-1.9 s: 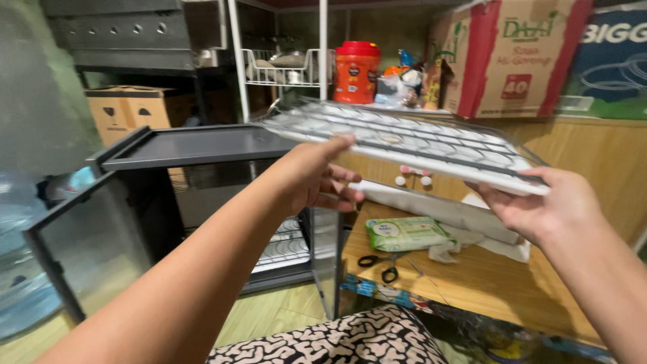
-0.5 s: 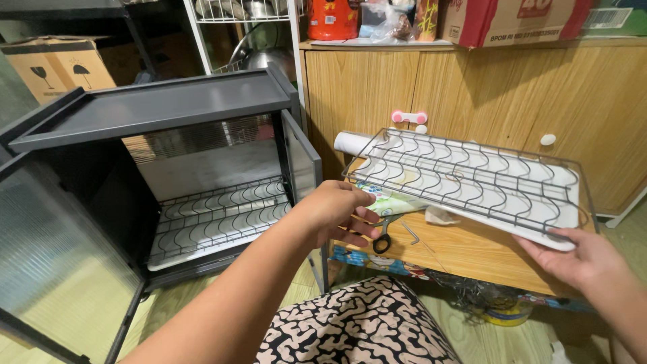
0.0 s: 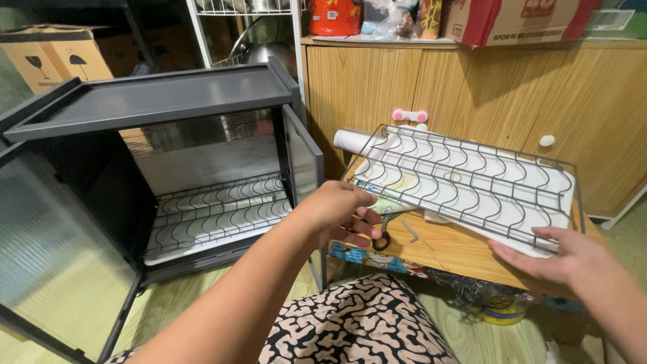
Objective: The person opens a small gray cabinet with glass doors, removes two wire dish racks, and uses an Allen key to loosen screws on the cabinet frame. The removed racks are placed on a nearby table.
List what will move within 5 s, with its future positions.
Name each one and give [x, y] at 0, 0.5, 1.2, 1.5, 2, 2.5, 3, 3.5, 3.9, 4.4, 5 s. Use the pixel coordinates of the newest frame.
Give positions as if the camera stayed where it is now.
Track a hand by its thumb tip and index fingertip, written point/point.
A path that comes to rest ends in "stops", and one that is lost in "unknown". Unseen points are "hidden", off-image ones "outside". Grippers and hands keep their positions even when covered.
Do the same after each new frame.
wire dish rack with white tray: [463, 188] [444, 174] stops
wire dish rack with white tray: [218, 216] [218, 216] [218, 216] [218, 216] [218, 216] [149, 202] [141, 196] [131, 190] [144, 181] [166, 178] [143, 208]
left hand: [372, 198]/[374, 203] [339, 198]/[344, 204] [197, 233]/[204, 234] [188, 248]/[196, 248] [193, 251]/[201, 251] [186, 241]/[194, 242] [180, 229]/[187, 229] [168, 222]/[175, 221] [169, 223]/[177, 223] [194, 225]/[198, 221] [174, 263]/[182, 255]
right hand: [536, 232]/[527, 230] [396, 204]/[379, 214] [261, 223]/[273, 221] [265, 224]/[273, 231] [271, 219]/[279, 230] [263, 216]/[262, 220] [261, 211]/[259, 211] [253, 204]/[249, 203] [246, 185]/[242, 184] [257, 165]/[253, 166] [243, 178]/[238, 182]

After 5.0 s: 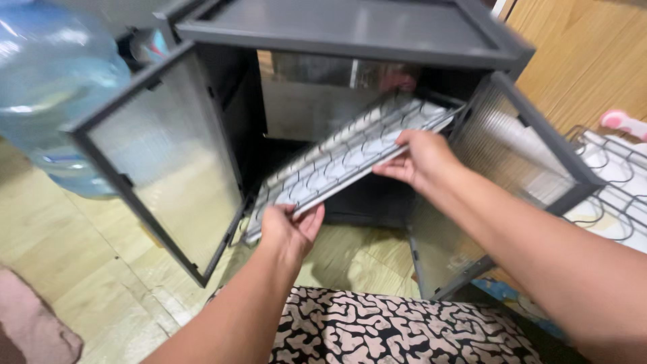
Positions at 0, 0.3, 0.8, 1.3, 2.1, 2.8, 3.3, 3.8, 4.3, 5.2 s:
wire dish rack with white tray: [349, 160] [327, 183] [347, 206] [501, 146] outside outside outside outside stops
gray-framed ribbed glass cabinet door: [495, 192] [495, 192] [495, 192] [495, 192] [495, 192] [498, 237] [493, 230] [481, 223] [446, 192] [390, 189]
silver Allen key: [596, 284] [596, 284] [596, 284] [596, 284] [596, 284] [596, 284] [596, 284] [596, 284] [596, 284] [590, 231]
left hand: [289, 206]/[298, 199] [261, 223]/[273, 214] [223, 250]/[242, 232] [256, 202]/[291, 195] outside outside/[605, 108] [622, 185]/[587, 118] [564, 168]/[538, 122] [440, 140]/[422, 140] [330, 129]/[331, 124]
right hand: [399, 136]/[390, 139] [385, 153]/[374, 155] [413, 168]/[406, 174] outside outside outside outside outside [615, 275]/[602, 270] [610, 299]/[615, 300]

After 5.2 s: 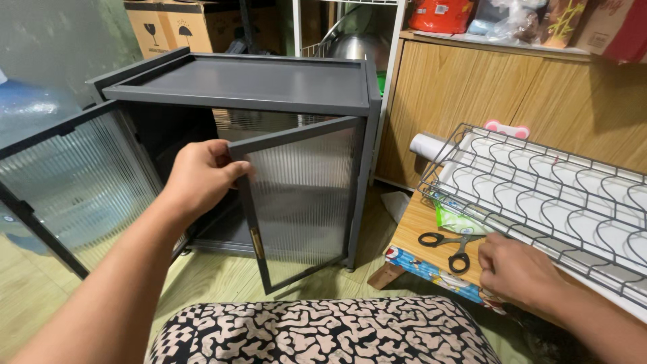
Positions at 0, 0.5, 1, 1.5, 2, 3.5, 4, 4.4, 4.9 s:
gray-framed ribbed glass cabinet door: [301, 204] [298, 199] [292, 191] stops
silver Allen key: [467, 219] [453, 192] [396, 137] [388, 136] [386, 139] [374, 121] [403, 124] [398, 130] [393, 133]
left hand: [245, 164]/[248, 161] [240, 153]/[230, 136] [332, 147]/[347, 98] [351, 165]/[352, 104] [377, 169]/[354, 108] [387, 152]/[358, 119] [382, 153]/[357, 118] [378, 152]/[357, 117] [371, 146]/[356, 115]
right hand: [491, 271]/[495, 272] [455, 173]/[452, 173] [395, 121]/[392, 116] [386, 118]/[384, 114] [387, 117]/[386, 118] [377, 134]/[371, 136] [402, 131]/[408, 139] [392, 116]/[387, 125] [388, 120]/[382, 126]

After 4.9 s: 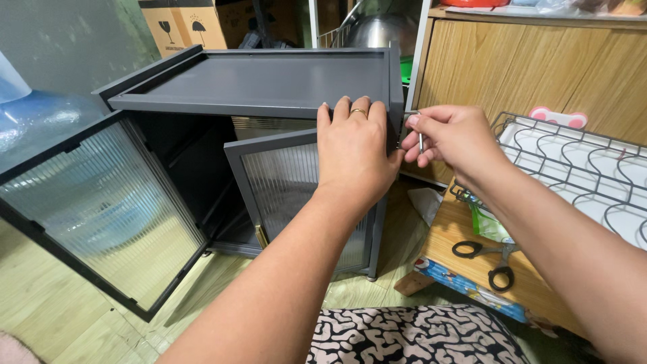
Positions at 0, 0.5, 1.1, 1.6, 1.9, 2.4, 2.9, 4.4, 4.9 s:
silver Allen key: [421, 134] [418, 136] [418, 136] [415, 137] [415, 133] [412, 125] [412, 123] [415, 117] [417, 113]
left hand: [395, 153]/[377, 117] [385, 150]/[376, 116] [381, 149]/[375, 115] [392, 144]/[376, 122] [391, 146]/[378, 121] [387, 144]/[377, 121] [381, 146]/[376, 122] stops
right hand: [414, 120]/[408, 126] [411, 121]/[404, 127] [412, 122]/[407, 128] [411, 124]/[403, 131] [413, 135]/[404, 136] [411, 133]/[408, 137] [408, 144]/[405, 140] [422, 115]/[413, 113] [420, 105]/[415, 104]

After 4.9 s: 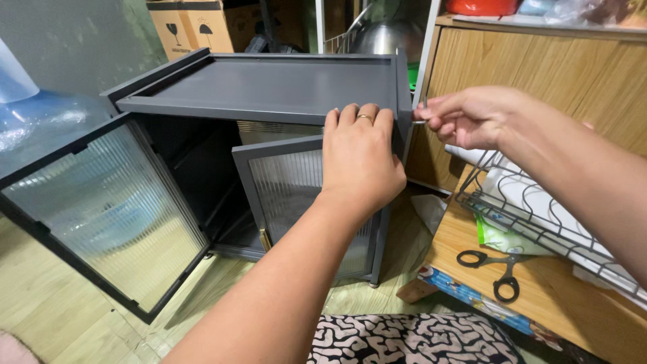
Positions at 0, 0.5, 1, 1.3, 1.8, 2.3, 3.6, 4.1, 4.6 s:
silver Allen key: [422, 119] [431, 106] [446, 141] [444, 121] [430, 119] [428, 106] [425, 137] [419, 125] [427, 103]
left hand: [385, 156]/[383, 128] [386, 157]/[385, 127] [384, 156]/[382, 125] [384, 157]/[382, 125] [385, 158]/[384, 126] [382, 157]/[382, 124] [423, 143]/[382, 127] [418, 149]/[383, 125] [410, 155]/[384, 125]
right hand: [424, 111]/[419, 110] [430, 115]/[424, 112] [433, 138]/[413, 130] [451, 108]/[437, 119] [428, 102]/[424, 113] [419, 97]/[418, 108] [427, 144]/[422, 126] [423, 132]/[418, 127] [431, 114]/[428, 96]

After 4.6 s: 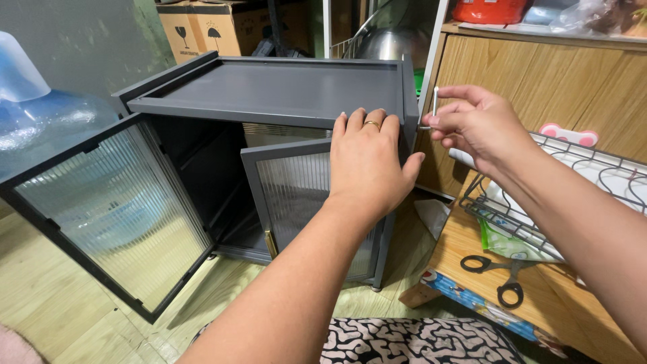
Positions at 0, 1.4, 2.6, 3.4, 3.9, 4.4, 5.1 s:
silver Allen key: [435, 107] [426, 129] [436, 120] [446, 110] [442, 110] [438, 111] [436, 108]
left hand: [418, 158]/[392, 128] [407, 161]/[390, 121] [404, 162]/[390, 125] [402, 162]/[391, 124] [396, 160]/[390, 132] [438, 139]/[429, 143] [440, 147]/[439, 159]
right hand: [438, 117]/[435, 99] [431, 133]/[429, 127] [437, 123]/[439, 119] [440, 119]/[434, 125] [438, 120]/[431, 120] stops

